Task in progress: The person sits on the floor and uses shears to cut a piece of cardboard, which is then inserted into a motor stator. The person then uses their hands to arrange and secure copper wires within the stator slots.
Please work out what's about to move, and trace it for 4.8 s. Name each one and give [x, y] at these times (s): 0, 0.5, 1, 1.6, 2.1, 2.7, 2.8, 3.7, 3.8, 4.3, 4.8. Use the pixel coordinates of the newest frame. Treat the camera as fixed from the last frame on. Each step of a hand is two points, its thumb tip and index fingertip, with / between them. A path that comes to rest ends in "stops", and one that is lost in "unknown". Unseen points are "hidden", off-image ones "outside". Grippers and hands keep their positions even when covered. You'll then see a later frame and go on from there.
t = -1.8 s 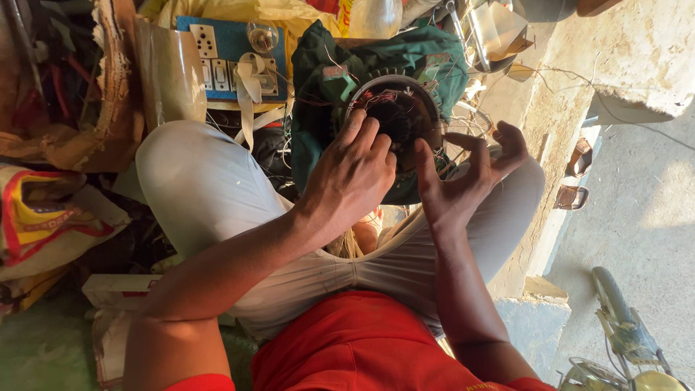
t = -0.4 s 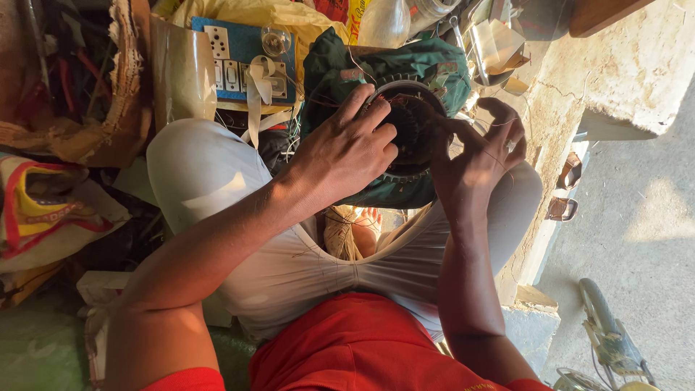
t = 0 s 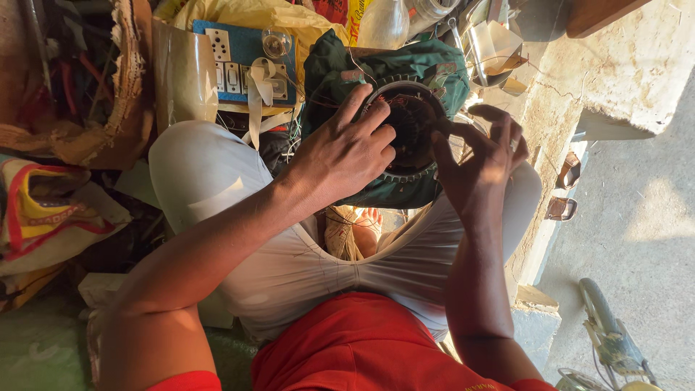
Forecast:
left hand: [377, 155]/[368, 151] [375, 159]/[371, 155] [392, 175]/[385, 173] [387, 184]/[393, 147] [387, 190]/[397, 152] [387, 189]/[387, 164] [385, 182]/[384, 161] [353, 143]/[368, 136] [350, 139]/[367, 133] [349, 146]/[369, 138] [349, 141]/[360, 138]
right hand: [436, 140]/[442, 130] [436, 136]/[434, 137] [439, 136]/[445, 132] [394, 191]/[410, 147] [401, 191]/[403, 158] [406, 193]/[406, 164] [415, 165]/[404, 144] [395, 149]/[400, 156] [394, 154]/[399, 160] [395, 149]/[393, 151] [443, 151]/[446, 146]

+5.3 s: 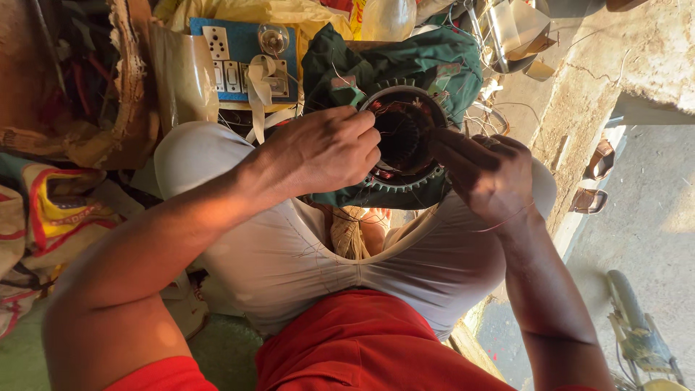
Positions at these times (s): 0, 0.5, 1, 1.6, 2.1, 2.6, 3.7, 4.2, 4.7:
green motor stator with copper windings: [402, 134] [411, 132] [411, 135] [412, 138] [413, 140] [416, 140] [410, 134] stops
left hand: [353, 155]/[345, 155] [377, 156]/[363, 152] [388, 169]/[372, 176] [380, 162]/[375, 163] [374, 155]/[370, 150] [391, 162]/[371, 165] [389, 206]/[390, 180] [392, 210]/[389, 180] [382, 204]/[381, 168]
right hand: [444, 160]/[431, 145] [403, 189]/[402, 163] [400, 183]/[399, 170] [402, 184]/[401, 171] [400, 188]/[400, 174] [397, 184]/[400, 173] [413, 193]/[416, 169] [405, 195]/[412, 180] [412, 203]/[423, 174]

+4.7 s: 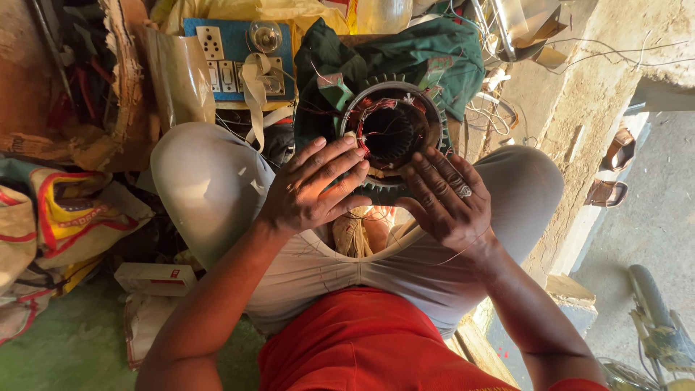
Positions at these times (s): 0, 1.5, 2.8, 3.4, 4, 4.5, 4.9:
green motor stator with copper windings: [390, 131] [396, 134] [396, 134] [398, 133] [400, 111] stops
thin copper lead wires: hidden [358, 236] [351, 279] [351, 279] [351, 279] [480, 269] [476, 198]
left hand: [369, 200]/[365, 164] [359, 225]/[368, 213] outside [332, 71]/[350, 73] [361, 192]/[342, 173] [349, 171]/[341, 164] [299, 177]/[289, 173]
right hand: [400, 199]/[409, 168] [356, 250]/[349, 237] [403, 222]/[460, 179] [365, 188]/[464, 141] [421, 170]/[458, 96] [436, 191]/[441, 189] [495, 189]/[493, 183]

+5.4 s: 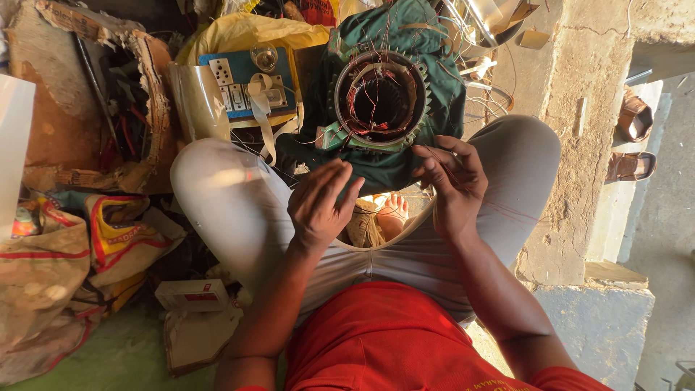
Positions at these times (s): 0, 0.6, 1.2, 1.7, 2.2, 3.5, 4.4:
thin copper lead wires: [418, 157] [424, 176] [430, 202] [397, 185] [397, 185] [409, 163] [400, 198]
left hand: [362, 175]/[349, 163] [330, 151]/[329, 146] [343, 155]/[329, 142] [351, 183]/[341, 179] [341, 217]/[356, 210] [361, 196]/[360, 182] [330, 232]/[332, 218]
right hand: [429, 161]/[442, 141] [422, 233]/[447, 199] [421, 284]/[488, 275] outside/[430, 372] outside/[305, 383] [402, 167]/[393, 152] [375, 221]/[372, 220]

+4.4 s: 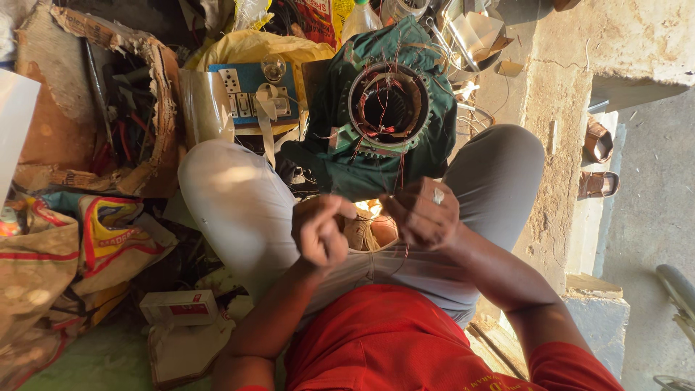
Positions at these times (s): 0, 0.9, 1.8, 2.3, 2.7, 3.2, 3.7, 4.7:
thin copper lead wires: [401, 185] [403, 176] [375, 171] [380, 168] [377, 165] [371, 160] [375, 174] [376, 188]
left hand: [338, 211]/[341, 195] [370, 174]/[375, 170] [354, 261]/[367, 255] [375, 171]/[377, 159] [380, 165]/[385, 160] [370, 164]/[394, 168] [378, 180]/[384, 191] [362, 188]/[368, 177]
right hand: [380, 201]/[378, 198] [567, 236]/[458, 209] [361, 205]/[355, 181] [376, 215]/[357, 203] [407, 150]/[403, 134] [406, 157]/[397, 147] [393, 169]/[377, 153] [377, 233]/[365, 227]

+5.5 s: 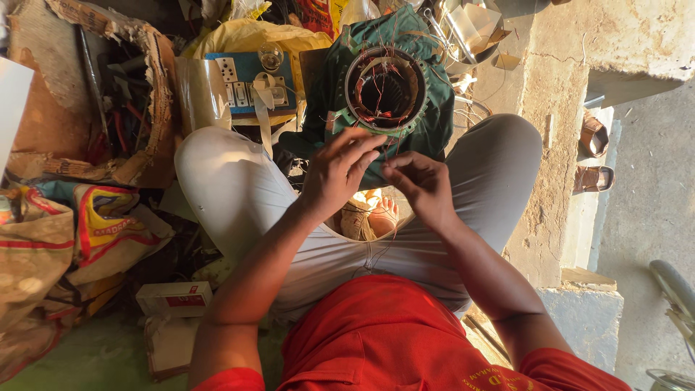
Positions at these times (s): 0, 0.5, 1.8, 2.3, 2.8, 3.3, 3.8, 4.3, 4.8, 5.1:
thin copper lead wires: [387, 165] [390, 162] [396, 159] [396, 154] [393, 162] [390, 159] [410, 163] [416, 154] [403, 164] [408, 160]
left hand: [376, 155]/[383, 137] [385, 146]/[388, 139] [388, 153]/[382, 145] [389, 149]/[384, 144] [386, 148]/[381, 143] [385, 140]/[377, 137] [404, 162]/[397, 152] [411, 153]/[405, 148] [406, 155]/[399, 147] [401, 154]/[396, 149]
right hand: [387, 172]/[387, 170] [398, 162]/[397, 161] [434, 142]/[414, 147] [412, 135]/[410, 143] [420, 181]/[398, 172] [467, 227]/[472, 234] [424, 164]/[419, 164] [430, 150]/[426, 154] [404, 175]/[404, 172] [430, 149]/[428, 145]

